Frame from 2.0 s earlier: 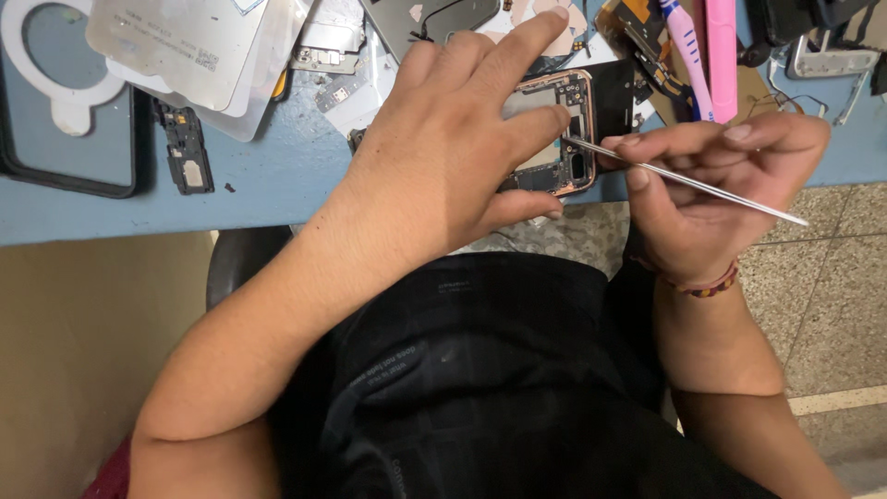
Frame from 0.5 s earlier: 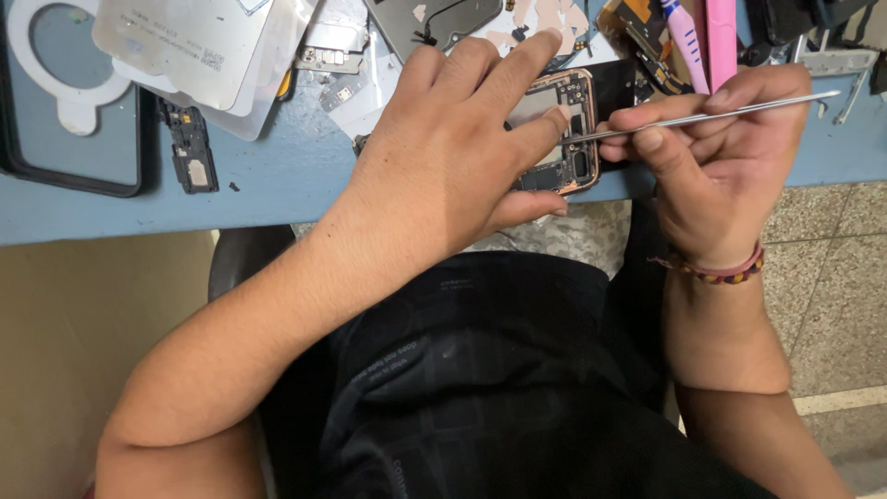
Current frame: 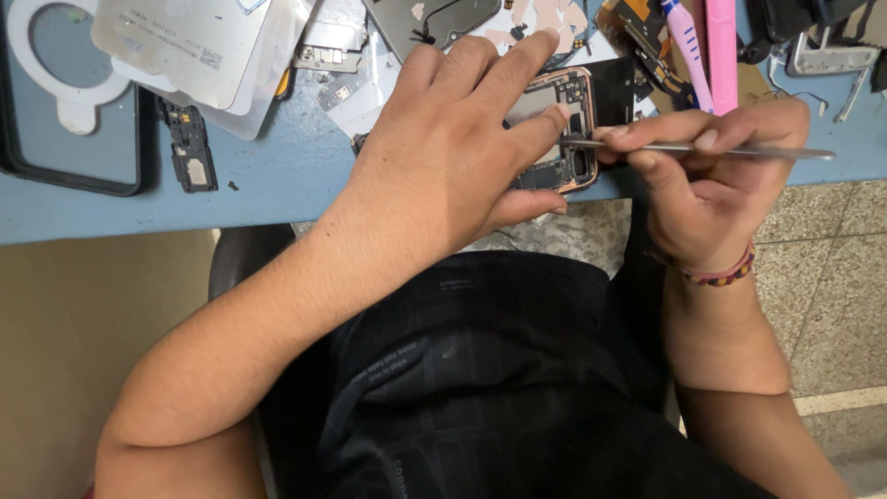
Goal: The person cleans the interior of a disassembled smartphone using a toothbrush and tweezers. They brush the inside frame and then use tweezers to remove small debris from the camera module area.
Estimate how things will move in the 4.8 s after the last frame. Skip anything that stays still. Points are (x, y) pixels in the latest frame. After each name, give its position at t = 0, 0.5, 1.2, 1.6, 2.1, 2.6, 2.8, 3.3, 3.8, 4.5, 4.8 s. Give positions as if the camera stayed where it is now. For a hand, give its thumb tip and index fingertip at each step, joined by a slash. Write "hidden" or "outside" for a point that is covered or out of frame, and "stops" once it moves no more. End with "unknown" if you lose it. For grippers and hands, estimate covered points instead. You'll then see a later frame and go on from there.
metal tweezers: (697, 148) (690, 160) (701, 154) (700, 153) (703, 147) (675, 162) (675, 174) (693, 152) (696, 152) (704, 149) (691, 151)
open rose-gold smartphone frame: (516, 139) (513, 139) (509, 142) (500, 148) (491, 152) stops
left hand: (552, 212)/(549, 110) (553, 210)/(552, 109) (542, 216)/(548, 116) (515, 235)/(517, 148) (468, 250)/(452, 155) (481, 249)/(467, 151) (478, 245)/(464, 146) (534, 295)/(529, 202) outside/(800, 490) (678, 330)/(692, 283) (584, 248)/(604, 150)
right hand: (642, 147)/(713, 133) (638, 160)/(708, 144) (647, 155)/(720, 135) (648, 154)/(722, 134) (653, 147)/(725, 128) (634, 151)/(699, 144) (635, 156)/(688, 151) (673, 136)/(712, 124) (677, 136)/(713, 120) (684, 125)/(720, 113) (654, 132)/(690, 134)

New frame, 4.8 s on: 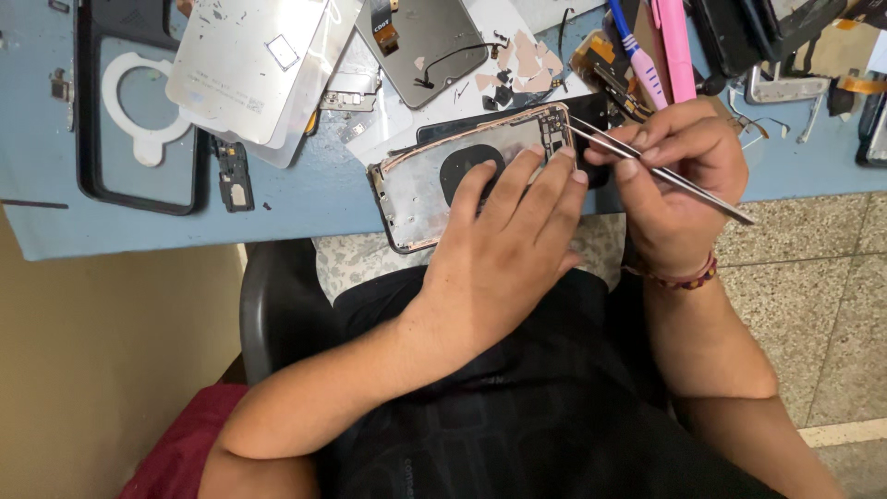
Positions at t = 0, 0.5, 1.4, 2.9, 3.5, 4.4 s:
metal tweezers: (660, 172) (642, 170) (645, 173) (649, 208) (654, 207) (609, 225)
open rose-gold smartphone frame: (475, 177) (472, 174) (470, 169) (475, 143) (475, 142) (504, 115)
left hand: (569, 261)/(577, 173) (541, 212)/(556, 156) (543, 209)/(559, 159) (510, 254)/(491, 210) (545, 277)/(535, 226) (495, 242)/(503, 206)
right hand: (626, 156)/(657, 156) (600, 153)/(634, 160) (605, 154)/(640, 153) (606, 206)/(649, 183) (603, 197)/(656, 153) (551, 220)/(586, 220)

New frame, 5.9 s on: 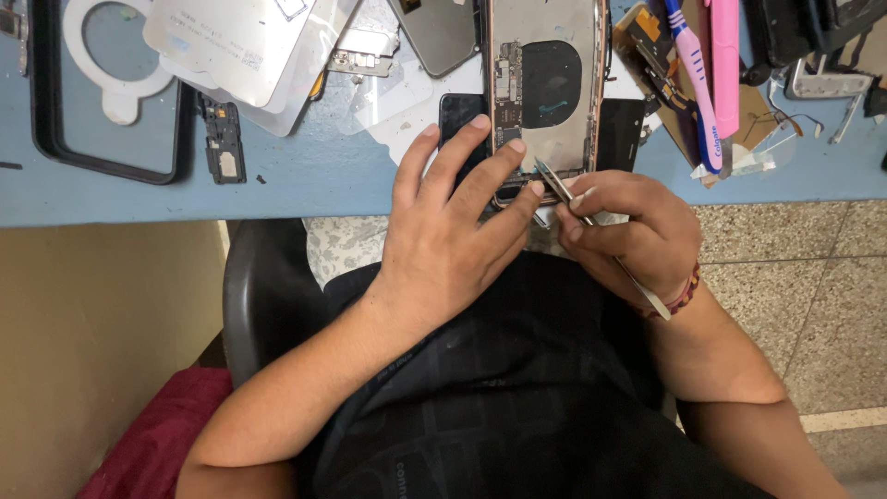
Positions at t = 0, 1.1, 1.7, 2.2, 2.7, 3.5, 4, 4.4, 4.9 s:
metal tweezers: (603, 240) (645, 203) (641, 210) (631, 218) (608, 238) (612, 231) (607, 233) (608, 227) (642, 234)
right hand: (554, 209)/(589, 234) (582, 174)/(626, 187) (583, 184)/(624, 196) (563, 205)/(603, 212) (550, 211)/(585, 224) (553, 201)/(590, 216) (549, 213)/(581, 215) (551, 201)/(585, 207) (577, 214)/(605, 214)

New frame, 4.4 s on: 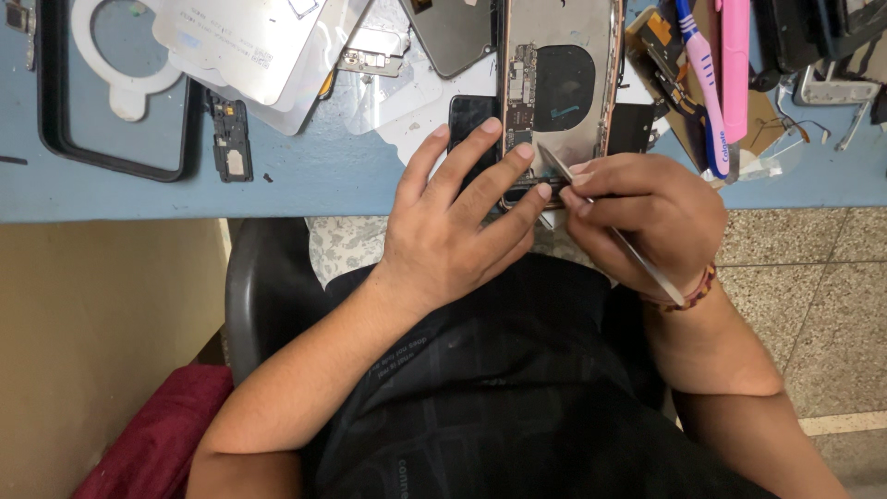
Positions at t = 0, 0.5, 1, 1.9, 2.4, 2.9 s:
metal tweezers: (611, 226) (645, 233) (652, 221) (643, 209) (649, 193) (651, 184)
left hand: (533, 225)/(541, 193) (528, 225)/(540, 195) (534, 227)/(539, 196) (522, 216)/(526, 195) (523, 214)/(512, 207) (521, 214)/(513, 204)
right hand: (555, 201)/(589, 206) (580, 214)/(609, 213) (585, 200)/(611, 202) (581, 196)/(610, 195) (587, 190)/(621, 179) (587, 183)/(626, 169)

